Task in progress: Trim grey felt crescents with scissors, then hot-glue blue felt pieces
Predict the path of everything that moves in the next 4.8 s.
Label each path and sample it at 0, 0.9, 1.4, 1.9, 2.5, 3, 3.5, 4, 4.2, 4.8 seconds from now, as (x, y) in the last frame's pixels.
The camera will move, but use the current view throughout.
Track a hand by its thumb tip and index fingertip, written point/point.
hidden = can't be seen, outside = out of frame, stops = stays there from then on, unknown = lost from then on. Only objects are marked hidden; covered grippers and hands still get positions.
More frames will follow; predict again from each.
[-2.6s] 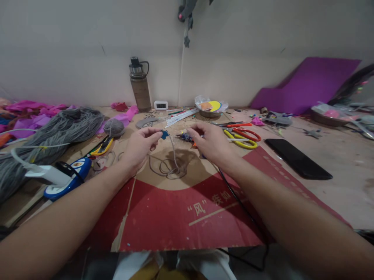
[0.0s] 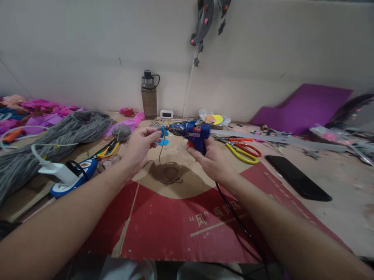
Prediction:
blue hot glue gun: (196, 132) (196, 133) (197, 132) (196, 133) (198, 132) (207, 127) (202, 148) (213, 148) stops
blue felt star with grey yarn strand: (164, 132) (165, 133) (165, 133) (166, 134) (166, 132) (166, 135) (169, 138) (172, 140) (174, 142) (176, 143)
left hand: (163, 132)/(159, 133) (164, 133)/(161, 134) (164, 133)/(160, 134) (165, 133)/(161, 134) (165, 133)/(161, 134) (166, 135)/(162, 136) (169, 139)/(164, 138) (172, 139)/(166, 140) (175, 141)/(168, 141) (180, 142)/(177, 142)
right hand: (189, 146)/(189, 141) (189, 148)/(189, 143) (189, 147)/(191, 143) (189, 147)/(190, 143) (190, 147)/(191, 144) (197, 140)/(199, 136) (200, 139)/(206, 143) (177, 141)/(179, 138) (179, 139)/(181, 141) (181, 139)/(182, 141)

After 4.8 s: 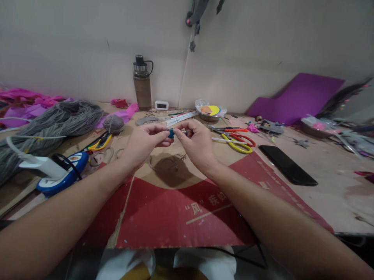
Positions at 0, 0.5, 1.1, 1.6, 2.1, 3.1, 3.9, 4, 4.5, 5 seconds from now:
blue felt star with grey yarn strand: (171, 134) (170, 136) (173, 136) (174, 141) (175, 141) (173, 145) (173, 148) (173, 148) (175, 143) (175, 143)
left hand: (174, 132)/(171, 133) (173, 133)/(170, 136) (173, 140)/(174, 133) (174, 139)/(172, 141) (174, 137)/(174, 139) (173, 139)/(173, 143) (177, 144)/(174, 146) (177, 145)/(173, 148) (167, 134)/(170, 138) (167, 131)/(166, 139)
right hand: (175, 129)/(177, 132) (174, 131)/(173, 133) (176, 131)/(178, 135) (175, 135)/(178, 139) (177, 135)/(183, 140) (175, 138)/(180, 143) (177, 144)/(177, 145) (176, 144)/(176, 146) (178, 137)/(181, 141) (178, 138)/(181, 142)

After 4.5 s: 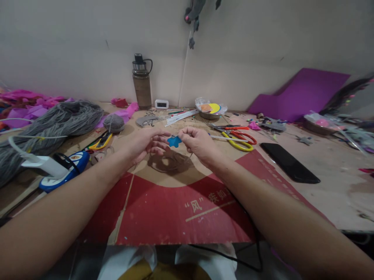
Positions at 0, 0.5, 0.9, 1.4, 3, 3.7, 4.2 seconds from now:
blue hot glue gun: (207, 135) (207, 135) (207, 135) (207, 135) (201, 116) (187, 120) (188, 119)
blue felt star with grey yarn strand: (174, 142) (174, 142) (172, 146) (167, 143) (146, 113) (150, 120) (154, 119)
left hand: (166, 133)/(169, 136) (166, 130)/(166, 137) (174, 144)/(172, 145) (168, 141)/(166, 142) (143, 110)/(140, 114) (149, 116)/(146, 122) (154, 115)/(151, 121)
right hand: (177, 135)/(181, 139) (178, 137)/(181, 140) (174, 142)/(175, 144) (171, 141)/(172, 135) (195, 127)/(195, 125) (180, 135)/(177, 131) (181, 134)/(180, 128)

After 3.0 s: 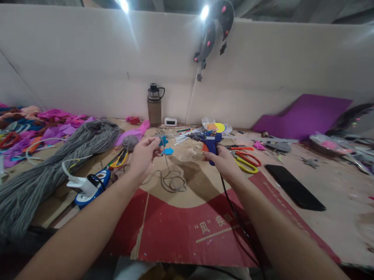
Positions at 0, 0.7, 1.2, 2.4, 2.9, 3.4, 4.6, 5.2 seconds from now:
blue hot glue gun: (210, 142) (199, 149) (200, 149) (200, 150) (200, 151) (199, 151) (216, 140) (208, 161)
blue felt star with grey yarn strand: (164, 141) (167, 146) (171, 146) (171, 146) (171, 147) (171, 147) (167, 143) (169, 143)
left hand: (162, 139)/(159, 141) (166, 143)/(163, 148) (171, 143)/(168, 147) (171, 145)/(169, 144) (172, 145)/(169, 145) (172, 145)/(169, 145) (166, 143)/(163, 143) (168, 144)/(166, 143)
right hand: (205, 151)/(205, 147) (193, 161)/(190, 156) (194, 160)/(192, 154) (195, 161)/(193, 155) (195, 161)/(191, 154) (194, 162)/(191, 155) (206, 151)/(206, 149) (207, 153)/(218, 161)

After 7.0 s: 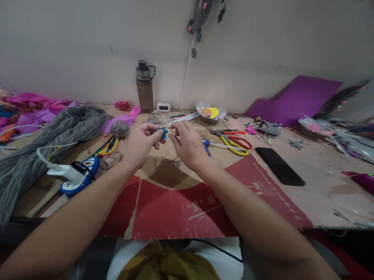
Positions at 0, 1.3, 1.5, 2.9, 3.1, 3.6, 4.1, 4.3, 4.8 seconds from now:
left hand: (166, 131)/(159, 131) (173, 138)/(169, 139) (173, 138)/(169, 139) (168, 135)/(164, 137) (168, 134)/(163, 136) (165, 134)/(163, 134) (169, 134)/(167, 135) stops
right hand: (171, 133)/(168, 130) (171, 131)/(174, 135) (170, 132)/(172, 136) (170, 133)/(171, 136) (170, 133)/(171, 137) (169, 134)/(170, 137) (172, 132)/(171, 134) stops

